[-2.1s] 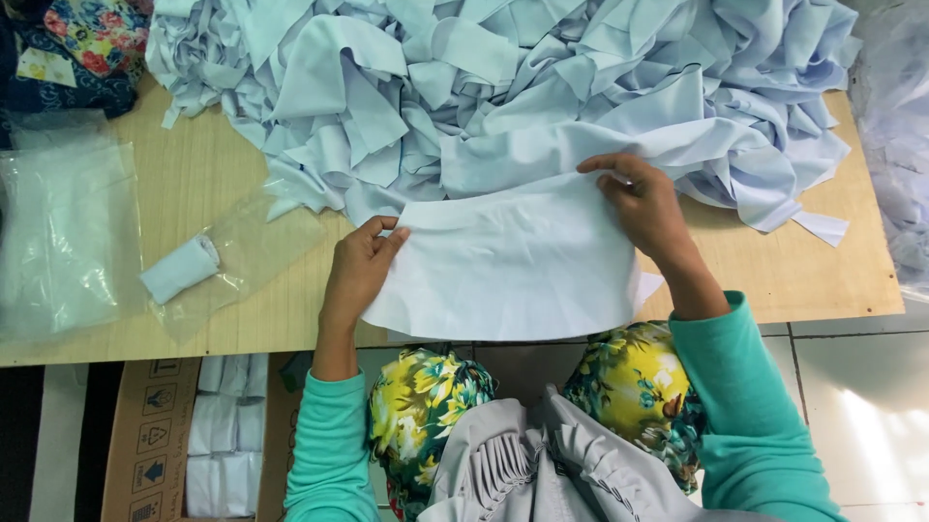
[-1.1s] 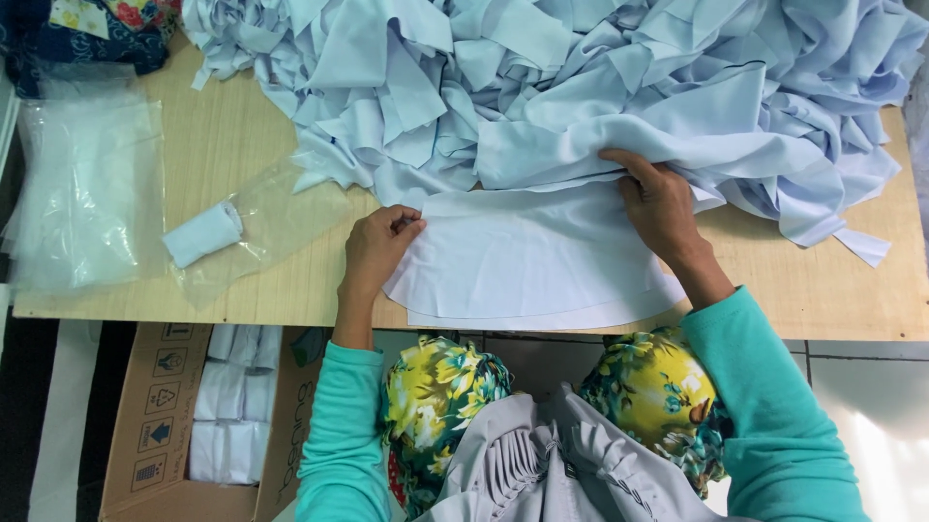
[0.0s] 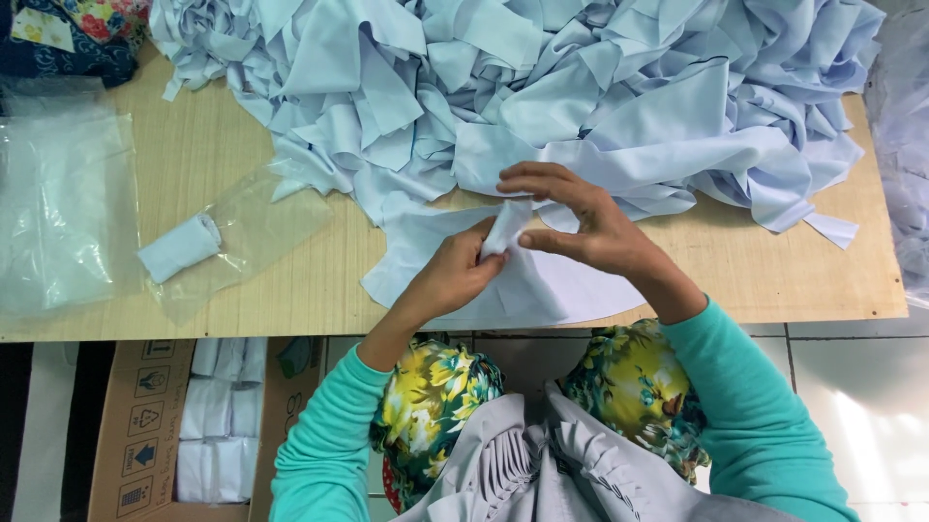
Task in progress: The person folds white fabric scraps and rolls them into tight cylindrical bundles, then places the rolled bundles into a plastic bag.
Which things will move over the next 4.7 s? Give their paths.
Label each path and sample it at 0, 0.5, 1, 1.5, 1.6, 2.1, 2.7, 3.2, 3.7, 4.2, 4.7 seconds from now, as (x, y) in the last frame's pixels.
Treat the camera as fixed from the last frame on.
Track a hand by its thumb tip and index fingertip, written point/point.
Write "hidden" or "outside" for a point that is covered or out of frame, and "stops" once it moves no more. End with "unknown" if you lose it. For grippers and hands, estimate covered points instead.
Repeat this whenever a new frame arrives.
white curved fabric piece: (501, 261) (498, 283) (510, 256) (511, 253) (512, 254) (506, 251) (514, 255) (511, 259) (505, 259) (505, 261) (512, 257)
long white fabric scrap: (610, 162) (610, 162) (610, 162) (610, 162) (610, 162) (610, 162) (610, 162) (610, 162) (610, 162) (599, 152) (561, 136)
left hand: (505, 252)/(519, 226) (437, 261)/(454, 223) (406, 237)/(402, 211) (397, 268)/(376, 230) (393, 280)/(374, 240) (384, 279)/(379, 246) (422, 335)/(415, 308) (400, 288)/(403, 278) (410, 216)/(413, 189) (406, 216)/(406, 207) (399, 226)/(414, 193)
right hand: (517, 238)/(498, 182) (559, 299)/(553, 289) (592, 242)/(569, 196) (604, 234)/(580, 181) (606, 235)/(582, 181) (599, 230)/(579, 182) (639, 243)/(631, 213) (626, 239)/(616, 227) (534, 179)/(517, 161) (529, 179)/(528, 181) (555, 158)/(546, 98)

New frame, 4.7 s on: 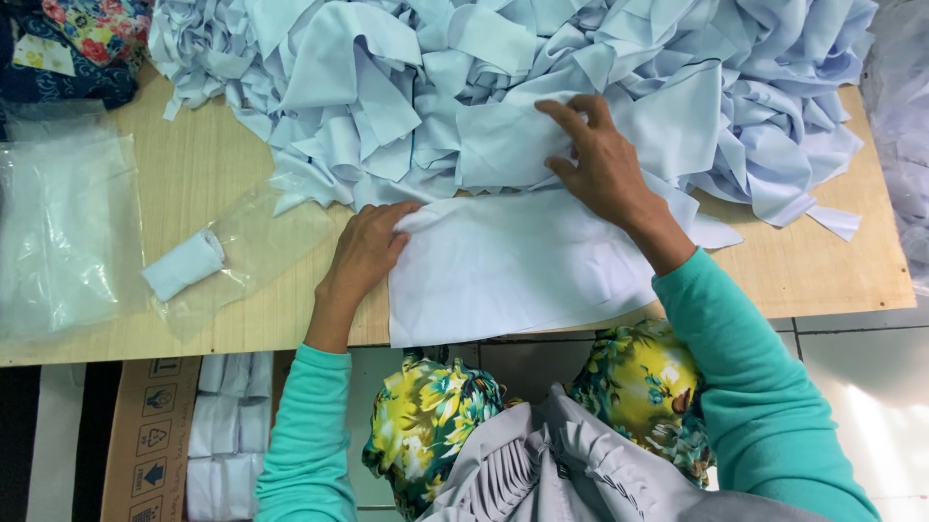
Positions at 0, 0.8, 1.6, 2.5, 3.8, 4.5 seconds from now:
white curved fabric piece: (515, 264) (508, 267) (497, 275) (494, 274) (484, 275) (505, 276)
white fabric piece with pointed end: (609, 297) (609, 297) hidden (498, 306) (480, 310) (519, 305)
long white fabric scrap: (559, 142) (615, 43) (609, 66) stops
left hand: (402, 238)/(415, 205) (414, 233)/(418, 203) (406, 243)/(417, 229) (393, 299)/(426, 284) (381, 275)/(385, 246) (435, 260)/(446, 228)
right hand: (554, 164)/(542, 106) (578, 48)/(571, 23) (498, 247)/(490, 220) (567, 272)/(551, 274) (555, 243)/(556, 233) (588, 256)/(598, 236)

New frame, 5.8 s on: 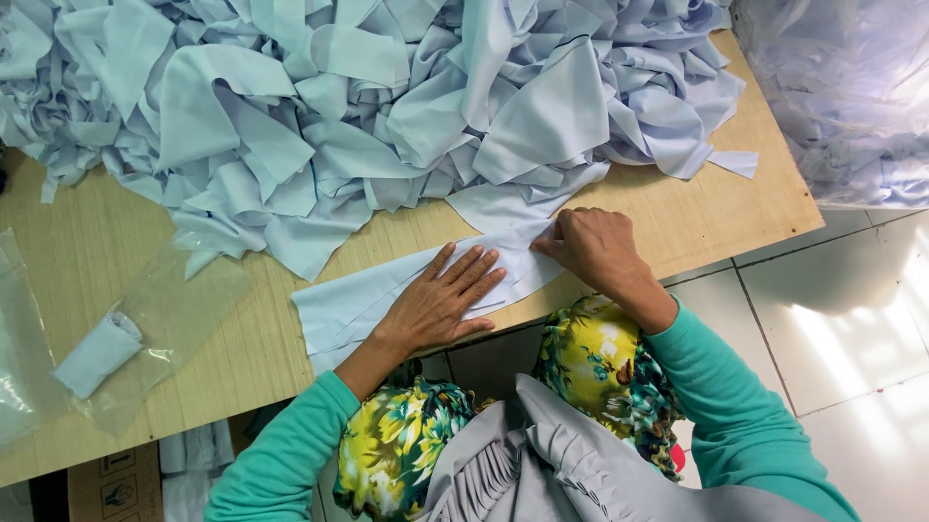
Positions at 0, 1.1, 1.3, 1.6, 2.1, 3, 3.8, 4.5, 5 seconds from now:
white curved fabric piece: (421, 290) (421, 285) (420, 283) (418, 285) (413, 286) (398, 291) (395, 295) (391, 295) (388, 297)
left hand: (498, 329)/(506, 270) (511, 318)/(510, 272) (509, 319)/(510, 272) (510, 318)/(510, 271) (510, 318)/(509, 273) (480, 290)/(486, 267) (482, 295)/(483, 275) (480, 298)/(476, 282) (476, 310)/(474, 286)
right hand: (541, 245)/(565, 242) (528, 228)/(534, 221) (539, 216)/(550, 211) (532, 254)/(548, 229) (520, 250)/(512, 232) (508, 249)/(485, 234) (489, 267)/(520, 267) (475, 279)/(495, 276) (474, 281)/(482, 280)

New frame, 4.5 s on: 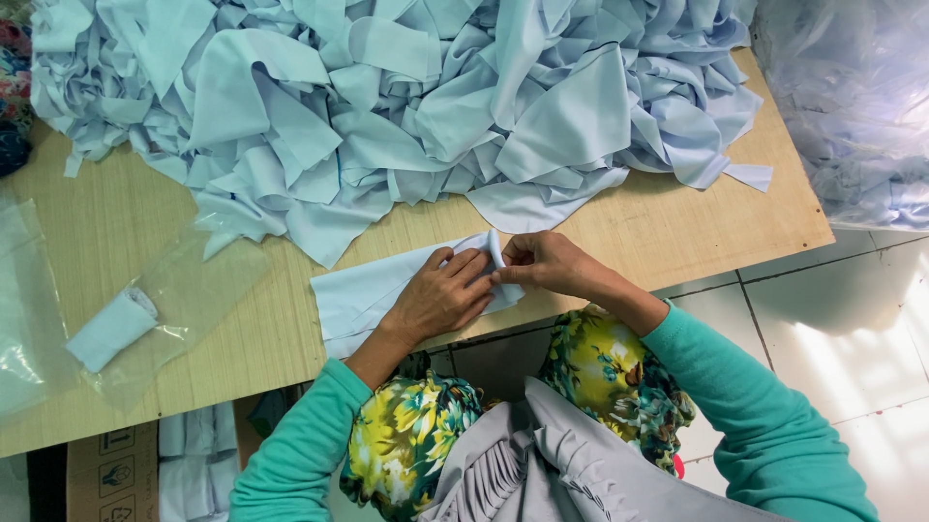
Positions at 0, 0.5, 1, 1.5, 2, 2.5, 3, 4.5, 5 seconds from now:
left hand: (494, 294)/(491, 279) (489, 307)/(488, 283) (492, 304)/(489, 286) (471, 278)/(469, 249) (474, 286)/(473, 259) (468, 283)/(473, 259) (478, 292)/(470, 263) (475, 301)/(461, 279) (471, 301)/(459, 286)
right hand: (490, 275)/(509, 274) (489, 277)/(497, 277) (488, 274)/(494, 273) (488, 276)/(493, 274) (482, 276)/(490, 272) (486, 272)/(490, 270) (489, 273)/(506, 271) (466, 278)/(475, 274) (469, 272)/(459, 269)

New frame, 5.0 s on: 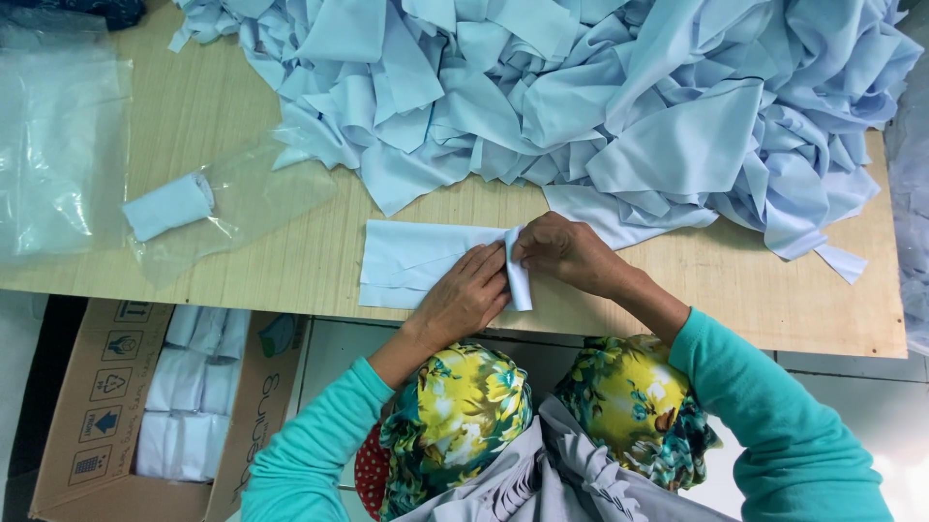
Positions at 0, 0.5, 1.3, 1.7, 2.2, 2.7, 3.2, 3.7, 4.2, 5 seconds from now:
left hand: (515, 292)/(507, 274) (516, 293)/(506, 272) (509, 295)/(504, 278) (468, 267)/(465, 239) (465, 282)/(460, 255) (488, 308)/(491, 263) stops
right hand: (524, 263)/(516, 257) (520, 266)/(514, 250) (507, 261)/(496, 242) (507, 259)/(495, 241) (500, 261)/(492, 237) (497, 249)/(490, 233) (491, 241)/(497, 231) (494, 237)/(493, 229) (509, 234)/(505, 228) (507, 237)/(508, 227)

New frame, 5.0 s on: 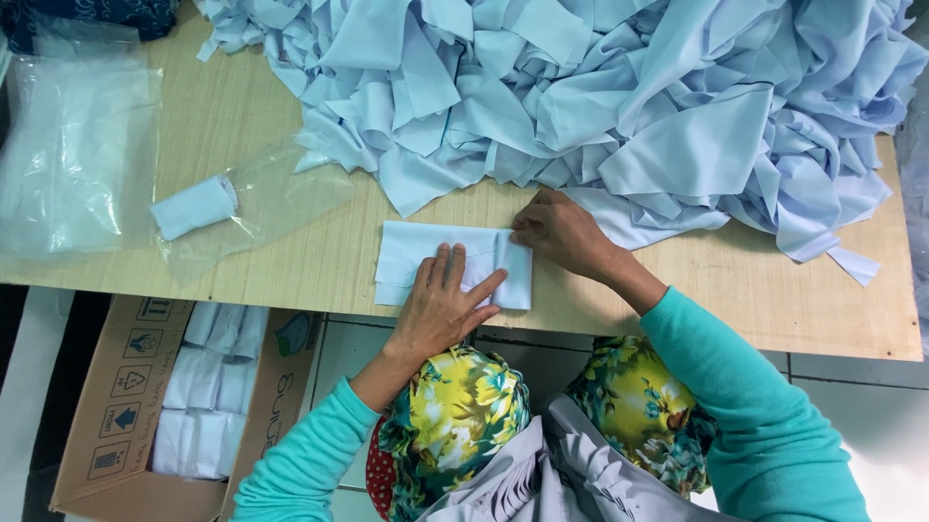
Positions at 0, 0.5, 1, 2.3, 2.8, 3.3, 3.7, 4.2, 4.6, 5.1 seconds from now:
white curved fabric piece: (457, 264) (455, 264) (445, 261) (435, 259) stops
left hand: (501, 308)/(506, 266) (499, 309)/(505, 266) (495, 303)/(495, 267) (486, 305)/(475, 271) (485, 308)/(478, 273) (486, 308)/(477, 273) (486, 309)/(477, 273) (484, 309)/(476, 274) stops
right hand: (518, 237)/(519, 228) (530, 245)/(500, 250) (512, 242)/(496, 248) (478, 235)/(471, 212) (475, 237)/(476, 224) (472, 233)/(479, 221) (469, 226)/(478, 222) (470, 229)/(468, 215) (493, 230)/(468, 225) (485, 238)/(463, 222)

